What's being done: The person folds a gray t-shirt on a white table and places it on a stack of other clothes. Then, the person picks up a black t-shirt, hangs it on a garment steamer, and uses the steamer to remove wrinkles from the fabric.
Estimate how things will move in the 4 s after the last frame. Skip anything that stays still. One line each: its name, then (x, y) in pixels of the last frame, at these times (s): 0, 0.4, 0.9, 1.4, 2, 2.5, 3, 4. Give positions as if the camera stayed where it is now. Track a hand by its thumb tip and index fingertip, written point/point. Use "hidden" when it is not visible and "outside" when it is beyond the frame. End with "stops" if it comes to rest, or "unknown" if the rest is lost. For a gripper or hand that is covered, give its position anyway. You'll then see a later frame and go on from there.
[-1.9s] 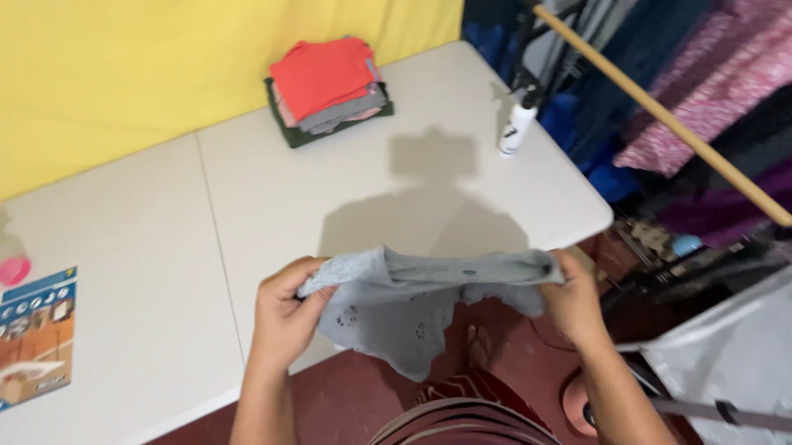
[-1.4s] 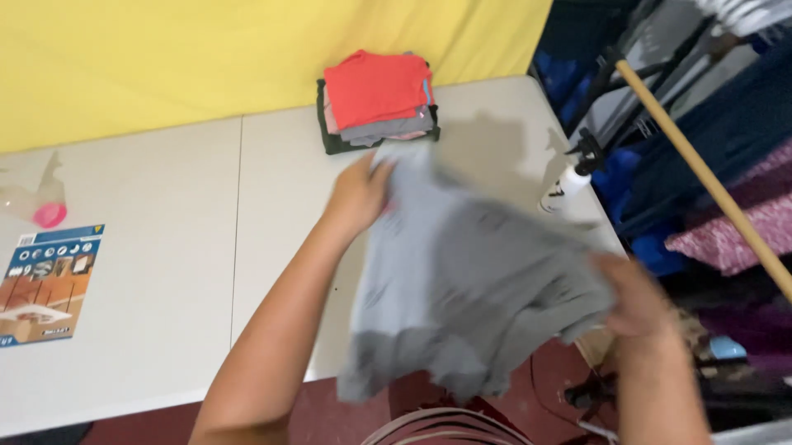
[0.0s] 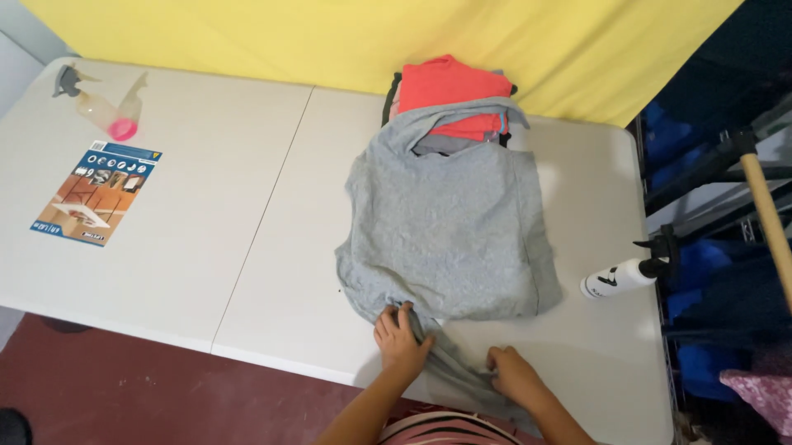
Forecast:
gray long-sleeved shirt: (445, 235) (448, 234) (449, 255) (450, 266) (449, 265) (449, 270) stops
white spray bottle with black trigger: (629, 274) (629, 274) (629, 274) (629, 274) (629, 274) (629, 274) (658, 285) (488, 298)
left hand: (434, 334)/(408, 302) (365, 321)/(373, 293) (351, 348)/(361, 316) (385, 379)/(396, 356) (351, 292)/(355, 286) (372, 324)/(356, 279) (380, 335)/(352, 290) (380, 337)/(348, 290)
right hand: (493, 383)/(492, 363) (454, 342)/(448, 320) (526, 352)/(524, 337) (506, 376)/(508, 346) (512, 383)/(507, 350) (525, 364)/(523, 342) (638, 281)/(703, 269) (467, 264)/(470, 266)

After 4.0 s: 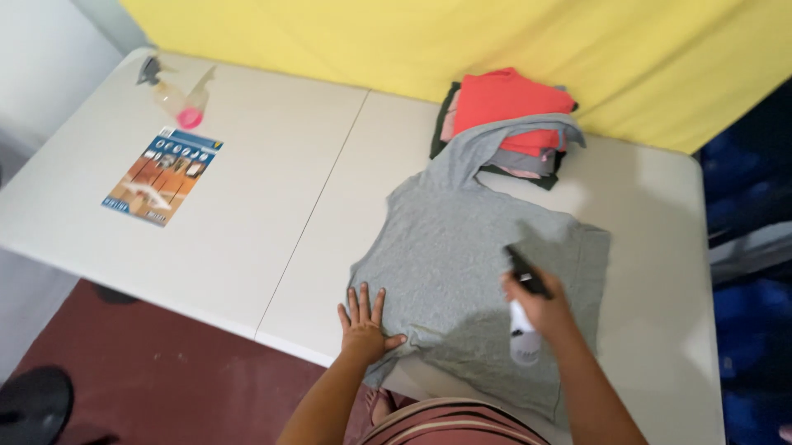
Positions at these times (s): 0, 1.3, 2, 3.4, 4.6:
white spray bottle with black trigger: (526, 315) (603, 416) (687, 344) (683, 337) (683, 337)
left hand: (407, 339)/(381, 288) (403, 339)/(380, 288) (401, 337)/(378, 286) (441, 243)/(436, 215) (426, 324)/(421, 288)
right hand: (506, 279)/(509, 281) (575, 356)/(574, 359) (698, 312)/(704, 311) (542, 269)/(565, 249) (531, 369)/(544, 340)

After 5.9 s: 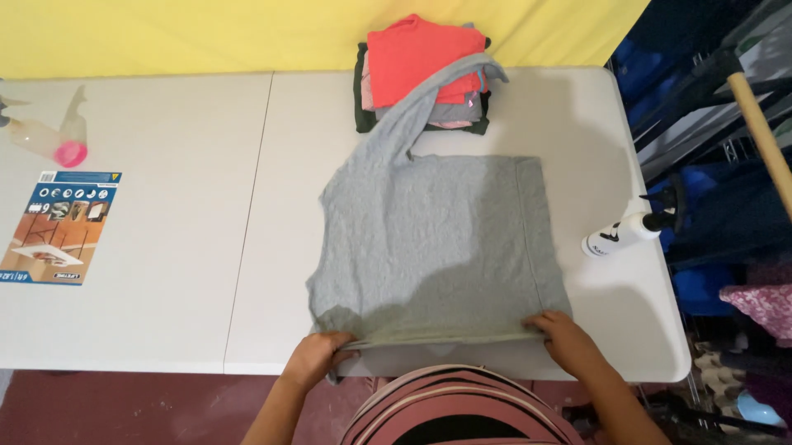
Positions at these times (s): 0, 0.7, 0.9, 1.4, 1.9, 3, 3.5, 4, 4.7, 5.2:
gray long-sleeved shirt: (436, 250) (433, 225) (432, 226) (431, 224) (439, 229) (443, 225) (444, 222) (443, 216) (444, 212) (446, 205)
left hand: (350, 352)/(352, 339) (364, 248)/(354, 247) (369, 242)/(360, 239) (401, 279)/(396, 246) (331, 322)/(293, 301) (364, 258)/(368, 253) (369, 246)/(379, 241) (357, 250)/(369, 243) (368, 257)/(367, 256) (350, 228)/(346, 225)
right hand: (550, 344)/(526, 321) (529, 245)/(524, 236) (525, 243)/(523, 226) (520, 277)/(522, 263) (464, 318)/(454, 296) (496, 308)/(503, 296) (547, 261)/(545, 252) (532, 255)/(545, 230) (549, 234)/(559, 228) (539, 210)/(543, 187)

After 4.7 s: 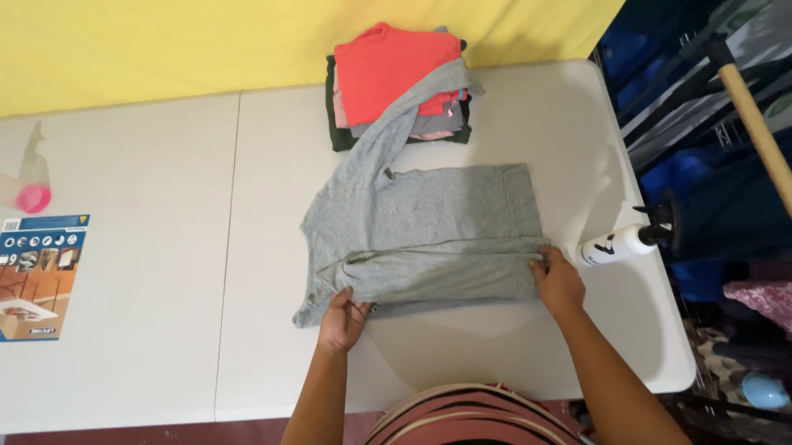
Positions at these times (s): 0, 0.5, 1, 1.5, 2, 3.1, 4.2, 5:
gray long-sleeved shirt: (421, 242) (420, 230) (426, 220) (422, 212) (419, 254) (415, 253) (422, 258) (421, 260)
left hand: (348, 290)/(346, 289) (322, 268)/(319, 263) (356, 176)/(338, 154) (355, 171)/(352, 167) (345, 233)/(342, 232) (368, 279)/(354, 263) (357, 277)/(350, 262) (337, 251)/(328, 245)
right hand: (532, 260)/(542, 251) (520, 234)/(523, 209) (504, 184)/(499, 159) (513, 182)/(503, 171) (526, 247)/(510, 234) (419, 212)/(412, 201) (542, 287)/(541, 271) (519, 234)/(521, 214)

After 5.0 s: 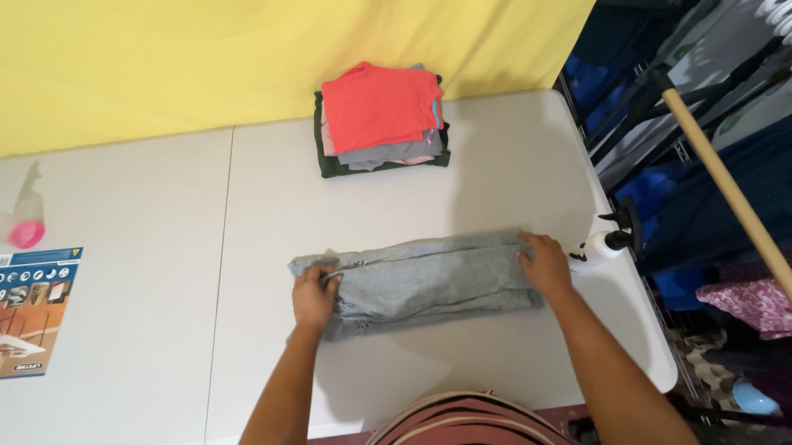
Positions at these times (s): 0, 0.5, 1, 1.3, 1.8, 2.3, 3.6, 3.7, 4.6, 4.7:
gray long-sleeved shirt: (423, 284) (434, 296) (434, 296) (436, 318) (434, 322) (385, 337) (442, 330) (463, 286) (459, 290) (453, 278)
left hand: (340, 278)/(331, 273) (401, 306)/(377, 269) (410, 334)/(380, 293) (404, 336)/(367, 304) (368, 342)/(347, 322) (343, 353)/(333, 337) (395, 302)/(429, 293) (396, 288)/(435, 278) (415, 306)/(409, 296) (408, 286)/(402, 274)
right hand: (519, 256)/(519, 237) (498, 283)/(504, 255) (509, 303)/(511, 272) (525, 291)/(544, 264) (530, 285)/(534, 275) (371, 341)/(396, 289) (523, 302)/(506, 294) (535, 291)/(510, 284) (518, 322)/(508, 289) (512, 313)/(503, 279)

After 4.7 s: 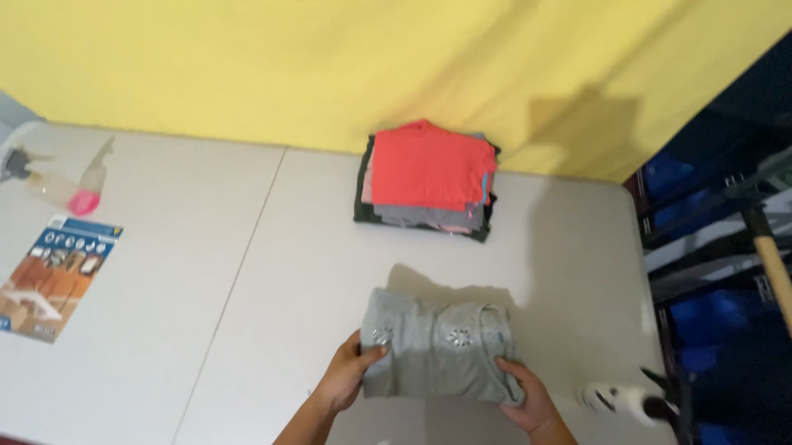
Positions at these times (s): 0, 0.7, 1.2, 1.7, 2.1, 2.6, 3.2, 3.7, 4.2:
gray long-sleeved shirt: (438, 349) (421, 147) (430, 161) stops
left hand: (384, 347)/(385, 329) (383, 146)/(368, 116) (422, 168)/(414, 139) (425, 172)/(417, 136) (405, 196)/(380, 163) (409, 344)/(399, 306) (449, 410)/(449, 346) outside/(537, 419) outside
right hand: (498, 402)/(497, 360) (466, 161)/(487, 128) (429, 159)/(435, 143) (429, 168)/(439, 143) (465, 223)/(479, 196) (468, 371)/(463, 337) outside/(517, 408) outside outside

